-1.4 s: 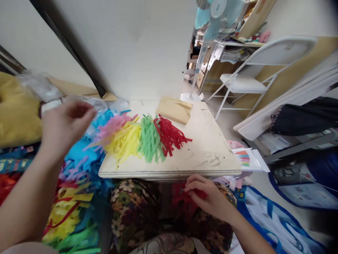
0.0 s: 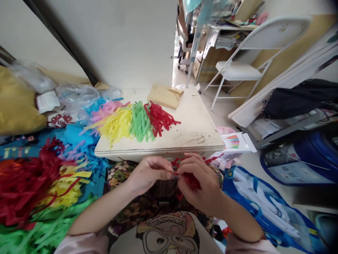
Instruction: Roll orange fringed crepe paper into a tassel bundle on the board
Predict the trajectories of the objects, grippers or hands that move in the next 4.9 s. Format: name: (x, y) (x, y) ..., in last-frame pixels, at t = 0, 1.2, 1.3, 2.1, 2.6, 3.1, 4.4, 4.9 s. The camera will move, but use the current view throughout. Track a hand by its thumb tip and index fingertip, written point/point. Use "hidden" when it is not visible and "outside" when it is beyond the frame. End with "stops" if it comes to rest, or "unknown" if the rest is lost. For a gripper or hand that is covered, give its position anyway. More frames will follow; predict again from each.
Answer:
red crepe paper tassel: (190, 179) (192, 189) (192, 190) (189, 190) (183, 193) (181, 194) (182, 186) (184, 178)
left hand: (175, 177)/(171, 169) (174, 171)/(181, 167) (174, 171)/(181, 168) (174, 170)/(179, 166) (172, 173)/(178, 170) (171, 172)/(177, 167) (175, 171)/(184, 164) (173, 164)/(175, 163)
right hand: (181, 174)/(178, 176) (183, 169)/(181, 171) (182, 170)/(181, 171) (181, 170)/(180, 168) (178, 172)/(177, 176) (176, 170)/(173, 172) (180, 168)/(178, 168) (176, 166)/(177, 168)

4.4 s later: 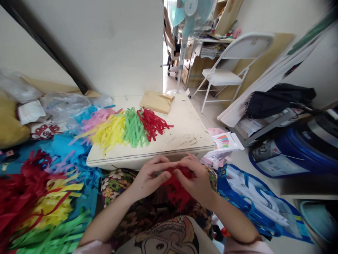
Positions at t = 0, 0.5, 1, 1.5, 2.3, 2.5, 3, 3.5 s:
red crepe paper tassel: (178, 186) (179, 179) (173, 185) (166, 180) (151, 122) (152, 122) (148, 116) (148, 116)
left hand: (170, 172)/(178, 165) (168, 165)/(170, 164) (166, 159)/(169, 160) (165, 150)/(168, 151) (140, 134)/(141, 129) (139, 134)/(139, 129) (35, 187)/(39, 176) outside
right hand: (175, 168)/(173, 169) (171, 167)/(172, 169) (172, 166)/(174, 165) (166, 155)/(165, 158) (146, 105)/(149, 110) (142, 105)/(145, 108) (143, 94)/(145, 95) (160, 137)/(158, 136)

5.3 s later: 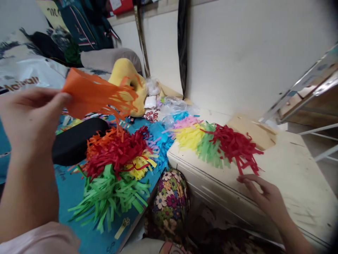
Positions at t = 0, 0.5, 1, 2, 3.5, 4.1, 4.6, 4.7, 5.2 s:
orange fringed crepe paper sheet: (94, 95) (177, 168) (218, 217) (285, 249) outside outside outside (214, 249) (137, 109)
left hand: (80, 102)/(76, 95) (177, 174)/(170, 172) (218, 223)/(217, 182) unknown
right hand: (244, 180)/(240, 180) (204, 181)/(198, 159) (238, 214)/(232, 210) outside/(316, 240) outside outside outside outside/(231, 253) (232, 244)/(221, 235)

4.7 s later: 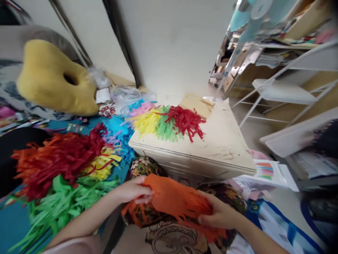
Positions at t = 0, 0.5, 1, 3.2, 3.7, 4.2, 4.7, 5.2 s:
orange fringed crepe paper sheet: (172, 200) (75, 101) (55, 144) hidden hidden hidden hidden hidden
orange fringed crepe paper sheet: hidden hidden hidden hidden hidden outside (156, 146) (207, 182)
pile of orange fringed crepe paper: (34, 158) (34, 158) (34, 158) hidden (60, 148) stops
left hand: (153, 194)/(152, 197) (70, 116)/(70, 115) (35, 154)/(35, 154) unknown
right hand: (197, 218)/(187, 197) (184, 189)/(180, 188) (182, 179)/(180, 182) (175, 175)/(173, 178) (180, 176)/(177, 180) (180, 172)/(177, 174) (173, 140)/(171, 135) (199, 168)/(196, 170)

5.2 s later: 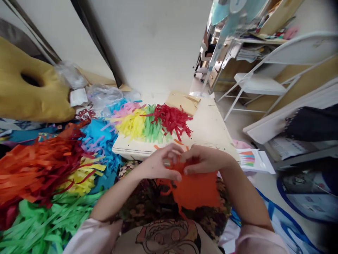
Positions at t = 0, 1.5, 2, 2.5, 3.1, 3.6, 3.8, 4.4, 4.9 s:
orange fringed crepe paper sheet: (194, 185) (204, 167) (196, 191) (198, 163) (205, 144) (211, 144) (206, 146) (207, 152) (206, 153)
left hand: (182, 182)/(185, 159) (182, 170)/(208, 184) (173, 194)/(176, 190) (163, 159)/(164, 159) (161, 138)/(164, 133) (201, 159)/(203, 136) (201, 162)/(203, 153) (200, 155)/(194, 160) (203, 148)/(193, 151)
right hand: (185, 172)/(183, 173) (225, 163)/(222, 165) (218, 222)/(208, 221) (241, 198)/(234, 197) (246, 158)/(239, 150) (246, 155)/(244, 137) (219, 171)/(215, 143) (218, 162)/(214, 163) (217, 155)/(215, 160)

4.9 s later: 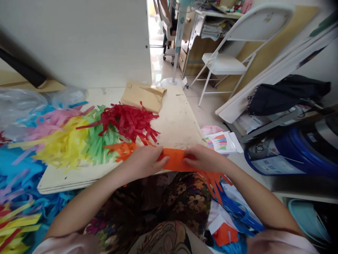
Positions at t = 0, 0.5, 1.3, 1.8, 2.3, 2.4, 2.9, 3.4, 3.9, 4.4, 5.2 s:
orange fringed crepe paper sheet: (174, 159) (176, 158) (177, 157) (175, 154) (174, 152) (175, 151) (173, 151) stops
left hand: (168, 156)/(158, 160) (168, 149)/(158, 155) (167, 148)/(157, 154) (165, 146)/(156, 154) (161, 145)/(156, 150) (160, 142)/(159, 145) (167, 154)/(163, 155) (168, 164)/(169, 157) (162, 166)/(158, 165) (167, 155)/(164, 155) (165, 159)/(166, 155)
right hand: (186, 158)/(184, 163) (186, 158)/(193, 162) (191, 153)/(195, 162) (188, 149)/(195, 158) (186, 145)/(190, 145) (186, 144)/(187, 141) (186, 150)/(183, 153) (180, 165)/(176, 156) (185, 169)/(182, 164) (174, 170)/(178, 155) (173, 170)/(182, 146)

